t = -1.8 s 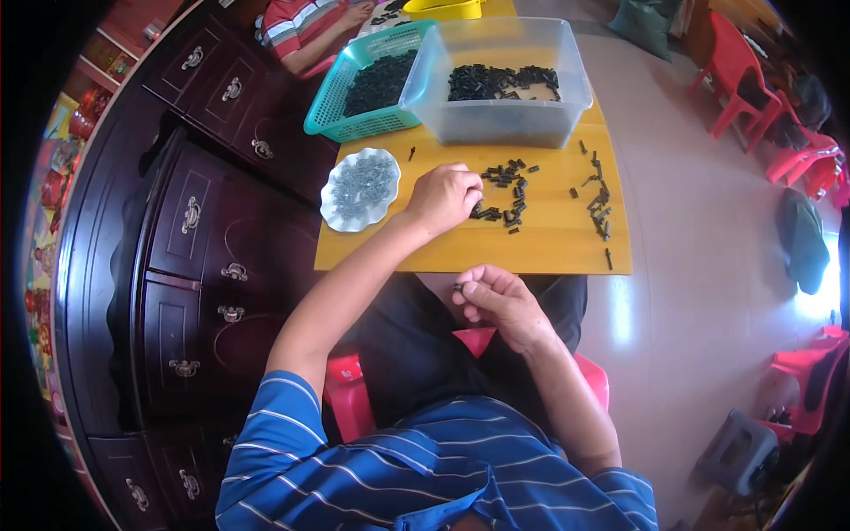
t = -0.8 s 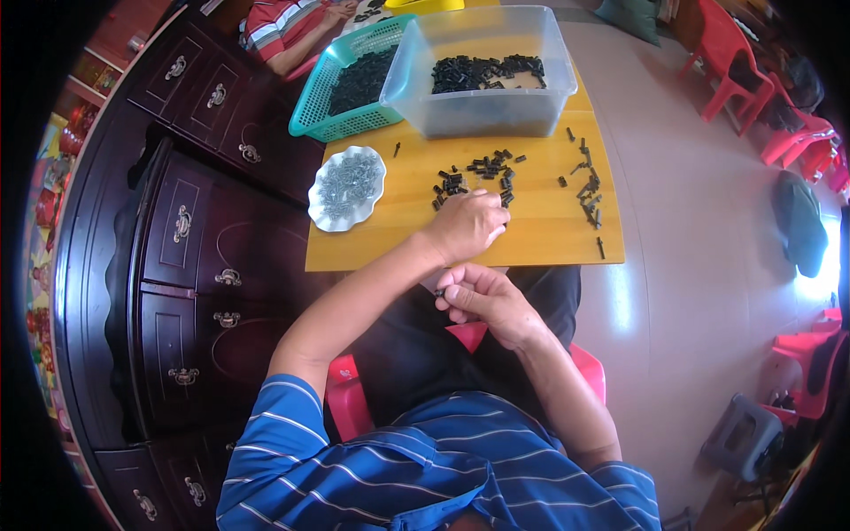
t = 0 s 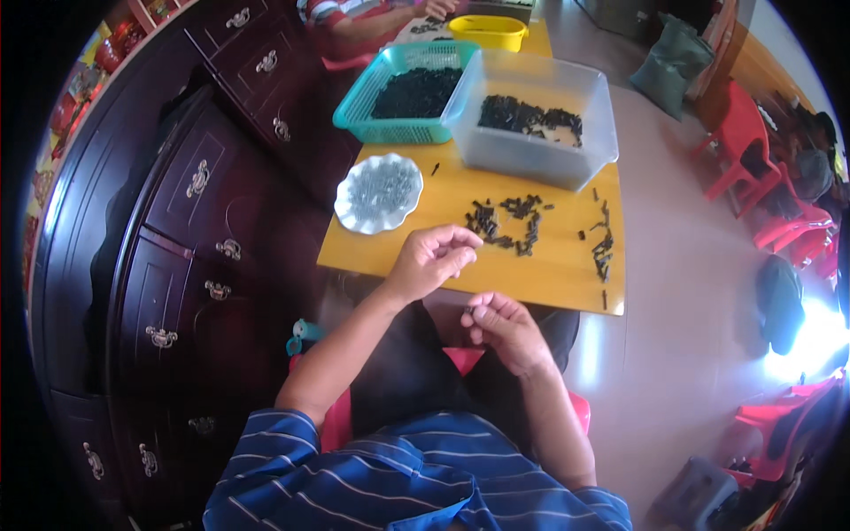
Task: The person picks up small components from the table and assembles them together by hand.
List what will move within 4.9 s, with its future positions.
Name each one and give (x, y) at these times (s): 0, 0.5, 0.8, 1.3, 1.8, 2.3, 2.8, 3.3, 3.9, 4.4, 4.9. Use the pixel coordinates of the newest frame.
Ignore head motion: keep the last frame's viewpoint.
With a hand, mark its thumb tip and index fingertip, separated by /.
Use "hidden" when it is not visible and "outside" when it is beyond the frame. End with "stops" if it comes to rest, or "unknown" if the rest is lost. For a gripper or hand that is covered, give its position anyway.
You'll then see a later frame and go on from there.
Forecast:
small black plastic clip assembly: (469, 309) (476, 300) (476, 298) (472, 305) (474, 301) (472, 305) (471, 289) (456, 283) hidden hidden hidden
left hand: (468, 252)/(476, 239) (466, 288)/(469, 280) (465, 292)/(469, 289) (466, 300)/(468, 295) (472, 318)/(481, 282) (473, 309)/(481, 285) (475, 299)/(474, 278) (461, 294)/(460, 272) (419, 271)/(430, 269) (416, 316)/(424, 318) (444, 188)/(453, 169)
right hand: (479, 303)/(472, 300) (484, 300)/(479, 296) (488, 298)/(482, 296) (477, 305)/(475, 302) (477, 304)/(470, 302) (491, 295)/(474, 302) (505, 285)/(489, 286) (559, 298)/(552, 300) unknown

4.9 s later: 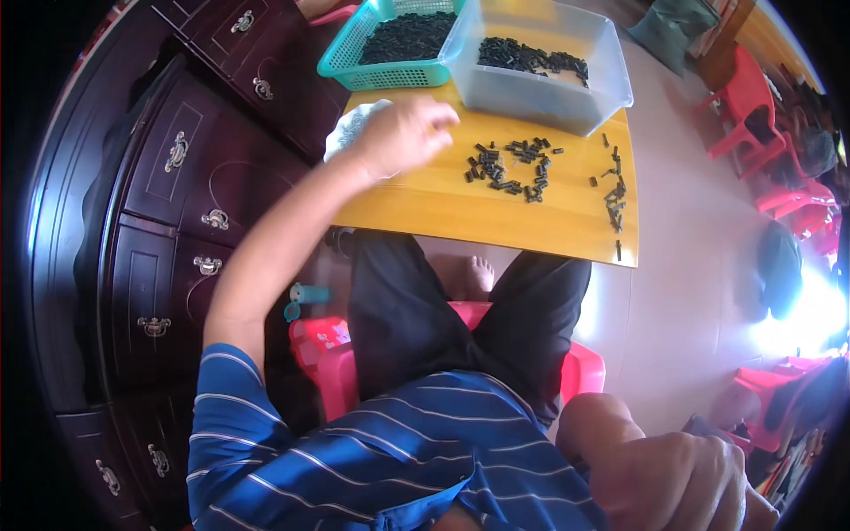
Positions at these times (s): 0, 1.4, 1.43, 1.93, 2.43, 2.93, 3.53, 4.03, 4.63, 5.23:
small black plastic clip assembly: hidden (505, 226) (505, 225) (507, 227) (508, 241) (473, 268) (489, 254) (513, 239) stops
left hand: (447, 133)/(455, 113) (503, 226)/(499, 221) (503, 227)/(499, 221) (502, 227)/(498, 224) (505, 239)/(502, 234) (511, 158)/(508, 158) (511, 157)/(503, 156) (507, 227)/(501, 219) (503, 230)/(502, 222) (508, 247)/(522, 230)

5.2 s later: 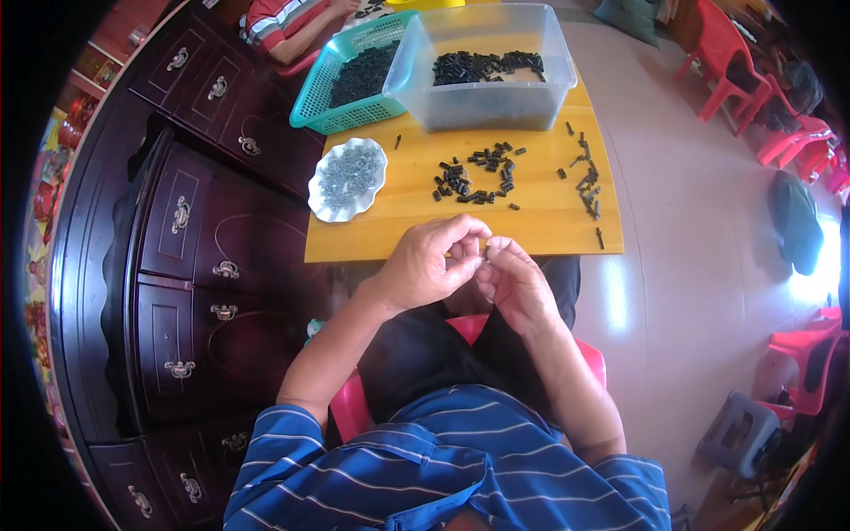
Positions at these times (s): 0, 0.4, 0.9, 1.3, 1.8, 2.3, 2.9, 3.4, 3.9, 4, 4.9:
small black plastic clip assembly: (486, 248) (480, 249) (486, 254) (473, 264) (477, 255) (470, 257) (467, 264) (465, 257) stops
small black plastic sleeve: (514, 206) (514, 206) (514, 206) (501, 218) (484, 236) (464, 256) hidden hidden hidden hidden hidden
left hand: (473, 256)/(481, 237) (470, 248)/(480, 226) (488, 220)/(492, 204) (511, 214)/(514, 204) (467, 219)/(466, 212) (457, 256)/(456, 247) (457, 262)/(458, 256) (459, 260)/(468, 241) (467, 263)/(473, 233) (468, 262)/(471, 239) (469, 260)/(468, 242)
right hand: (498, 245)/(491, 240) (494, 245)/(484, 240) (499, 244)/(487, 243) (489, 255)/(475, 252) (489, 249)/(477, 246) (481, 255)/(474, 250) (473, 262)/(470, 260) (475, 260)/(464, 257) (481, 253)/(472, 250) stops

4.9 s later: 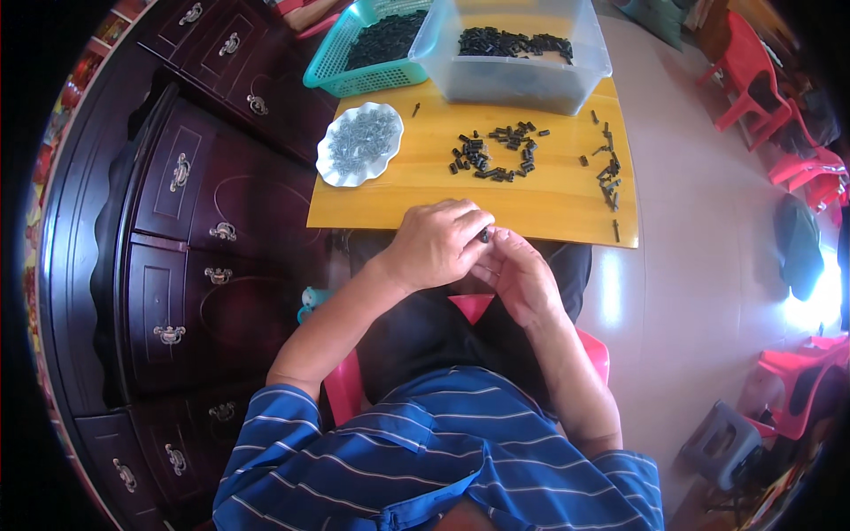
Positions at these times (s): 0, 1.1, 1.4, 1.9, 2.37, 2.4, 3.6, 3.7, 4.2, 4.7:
small black plastic clip assembly: hidden hidden hidden hidden hidden hidden hidden hidden (454, 213) (424, 225)
left hand: (484, 238)/(485, 220) (484, 249)/(492, 226) (486, 256)/(494, 233) (434, 244)/(440, 241) (425, 139)/(432, 129) (440, 155)/(446, 146) (498, 176)/(493, 173) (498, 174)/(493, 172) (445, 212)/(446, 211) (411, 219)/(422, 218)
right hand: (502, 232)/(486, 229) (498, 237)/(482, 234) (497, 238)/(483, 233) (488, 241)/(481, 234) (482, 244)/(473, 235) (482, 244)/(474, 235) (493, 243)/(484, 236) (494, 242)/(485, 234) (501, 217)/(495, 212) (510, 164)/(510, 159)

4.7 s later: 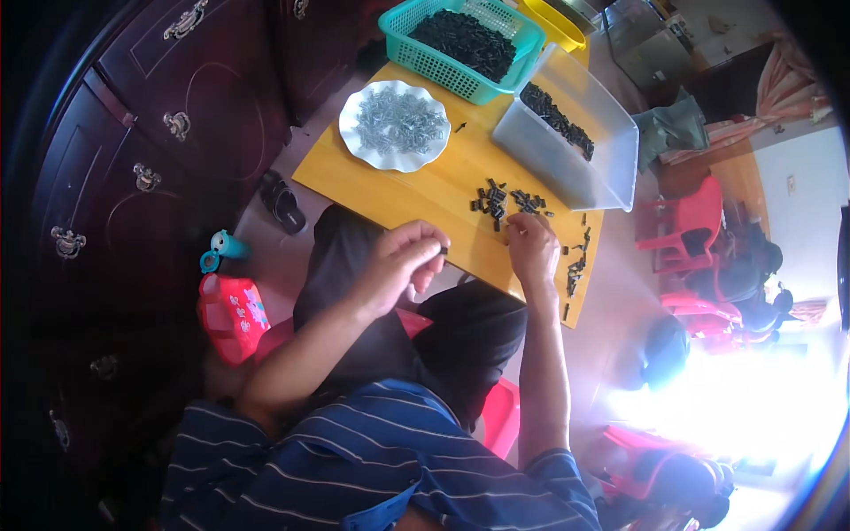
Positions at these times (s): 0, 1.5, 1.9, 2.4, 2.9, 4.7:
small black plastic clip assembly: (444, 250) (439, 240) (454, 260) (459, 269) stops
left hand: (435, 238)/(444, 242) (437, 243)/(446, 230) (445, 260)/(448, 249) (447, 267)/(451, 261) stops
right hand: (513, 222)/(513, 217) (486, 241)/(488, 238) (467, 258)/(467, 251) (467, 267)/(467, 262) (469, 269)/(469, 265) (509, 241)/(513, 238)

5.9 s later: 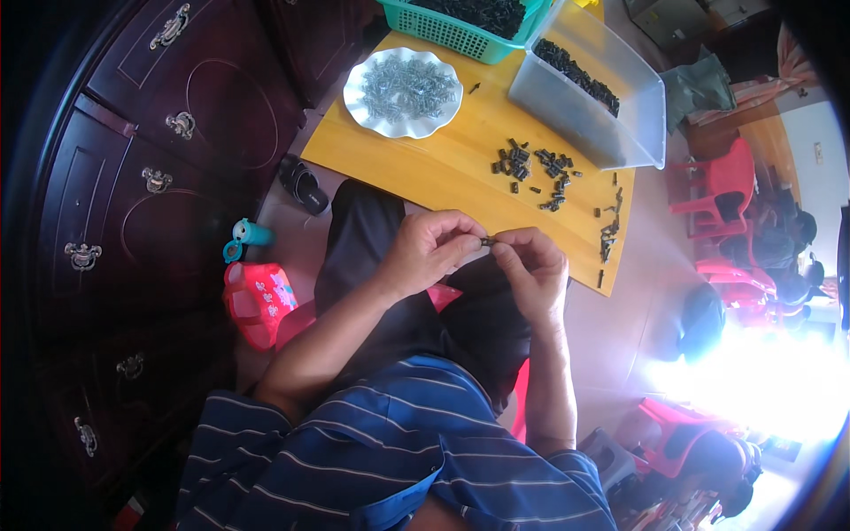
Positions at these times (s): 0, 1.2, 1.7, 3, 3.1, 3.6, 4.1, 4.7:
left hand: (476, 238)/(480, 233) (476, 247)/(480, 237) (483, 256)/(490, 242) (472, 244)/(482, 229) (469, 245)/(478, 229) (456, 215)/(461, 210) (460, 222)/(464, 220) (462, 224)/(470, 213)
right hand: (497, 242)/(500, 241) (491, 248)/(481, 252) (512, 256)/(474, 242) (491, 243)/(475, 247) (485, 244)/(476, 251) (554, 55)/(560, 38) (518, 185)/(524, 183) (476, 224)/(476, 235)

